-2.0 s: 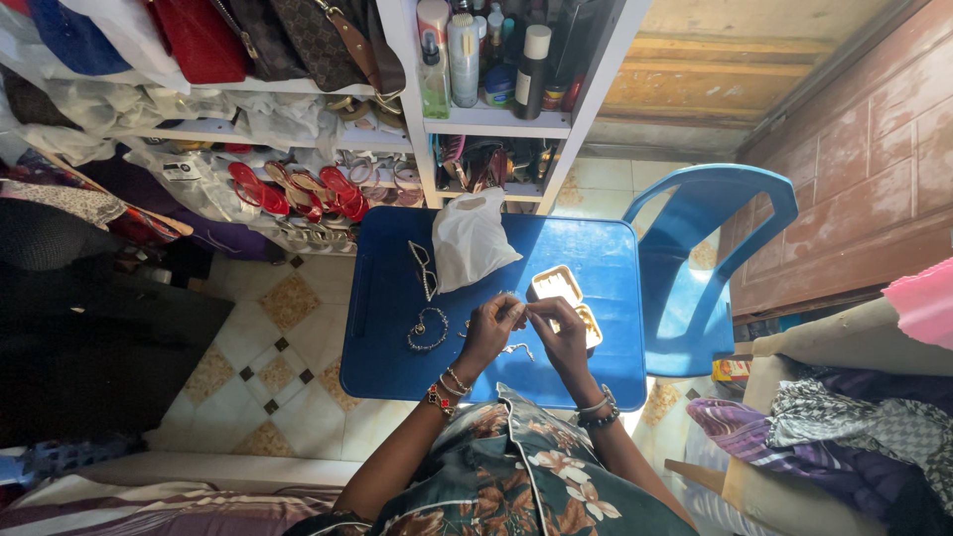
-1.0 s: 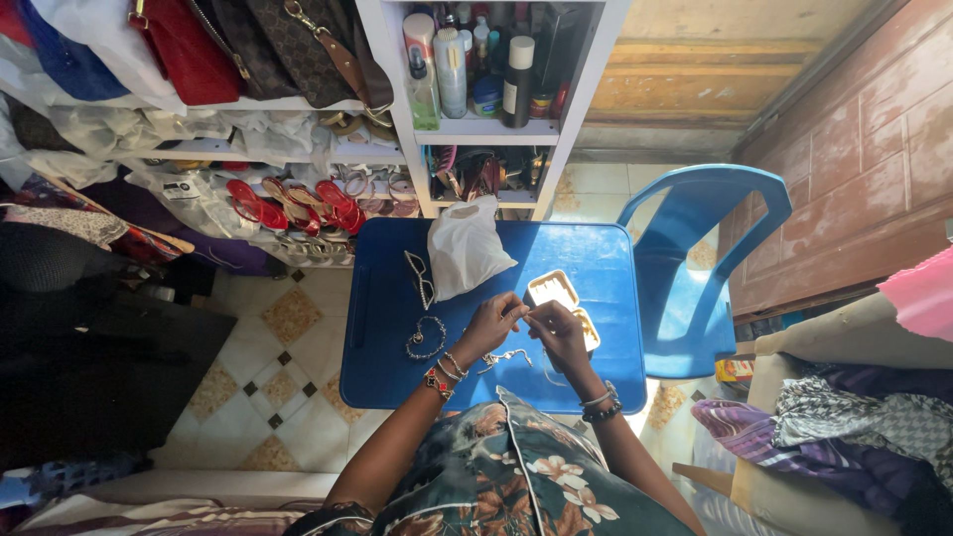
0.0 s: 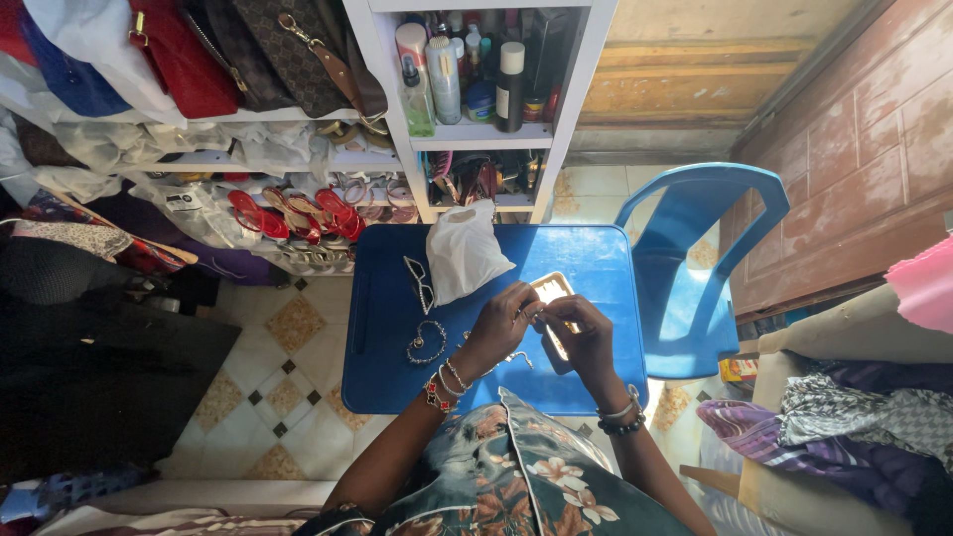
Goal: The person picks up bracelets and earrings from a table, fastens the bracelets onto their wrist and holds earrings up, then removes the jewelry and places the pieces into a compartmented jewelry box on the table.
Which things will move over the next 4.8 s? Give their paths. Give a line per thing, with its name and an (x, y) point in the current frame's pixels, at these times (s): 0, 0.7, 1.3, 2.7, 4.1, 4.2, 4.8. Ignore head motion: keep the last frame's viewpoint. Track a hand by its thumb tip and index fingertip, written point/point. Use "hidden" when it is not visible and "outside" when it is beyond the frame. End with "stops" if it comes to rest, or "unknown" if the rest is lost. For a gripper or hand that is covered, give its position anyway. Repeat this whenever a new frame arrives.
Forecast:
thin beaded bracelet: (536, 314) (537, 319) (523, 354) (517, 307) (513, 316) stops
left hand: (541, 305)/(532, 307) (536, 306)/(534, 304) (578, 351)/(580, 327) (577, 234)/(589, 240) (559, 233)/(573, 234) (555, 231)/(570, 231) (538, 227)/(549, 223)
right hand: (543, 318)/(547, 311) (549, 328)/(555, 318) (522, 349)/(526, 344) (535, 326)/(548, 322) (526, 336)/(539, 335) (523, 336)/(536, 335) (516, 340)/(529, 337)

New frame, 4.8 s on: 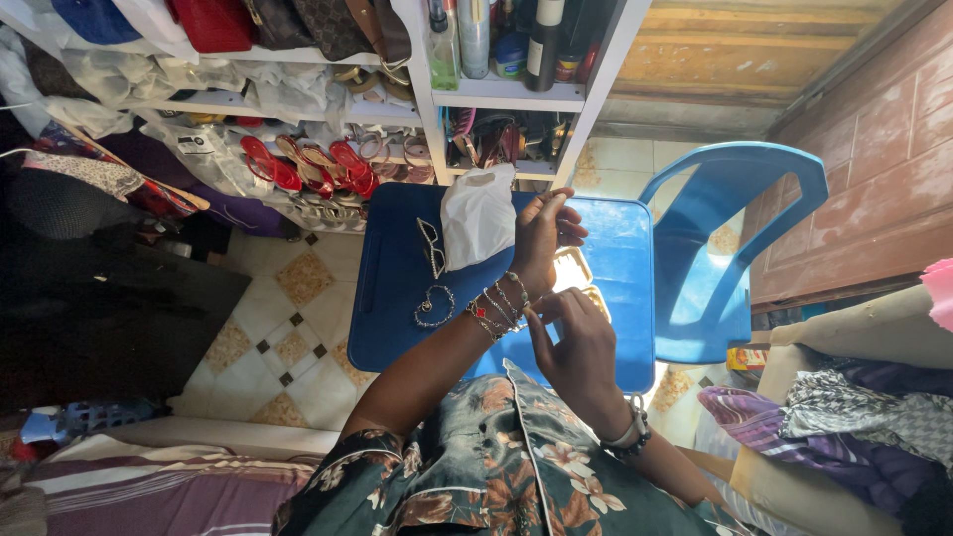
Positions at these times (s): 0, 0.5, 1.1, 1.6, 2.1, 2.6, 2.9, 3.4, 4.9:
right hand: (528, 313)/(541, 310) (535, 329)/(550, 332) (531, 328)/(543, 327) (530, 329)/(543, 327) (532, 324)/(547, 323) (526, 331)/(539, 331) stops

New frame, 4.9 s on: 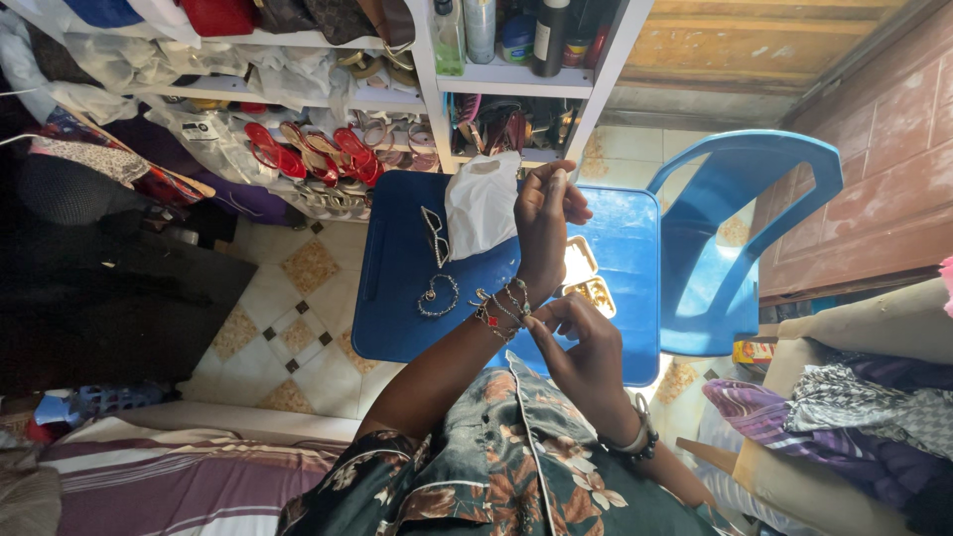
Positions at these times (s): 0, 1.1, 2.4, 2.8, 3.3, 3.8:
thin beaded bracelet: (521, 295) (521, 303) (395, 329) (401, 338) (402, 338) (439, 333)
silver charm chain: hidden hidden (514, 320) (494, 313) (489, 303) (508, 317)
left hand: (558, 172)/(572, 167) (568, 183)/(583, 178) (470, 307)/(463, 292) (474, 310)/(471, 297) (472, 302)/(472, 294) (504, 297)/(511, 283)
right hand: (528, 321)/(540, 318) (541, 334)/(548, 334) (550, 310)/(547, 303) (499, 312)/(502, 307) (495, 315)/(498, 308) (518, 286)/(517, 273)

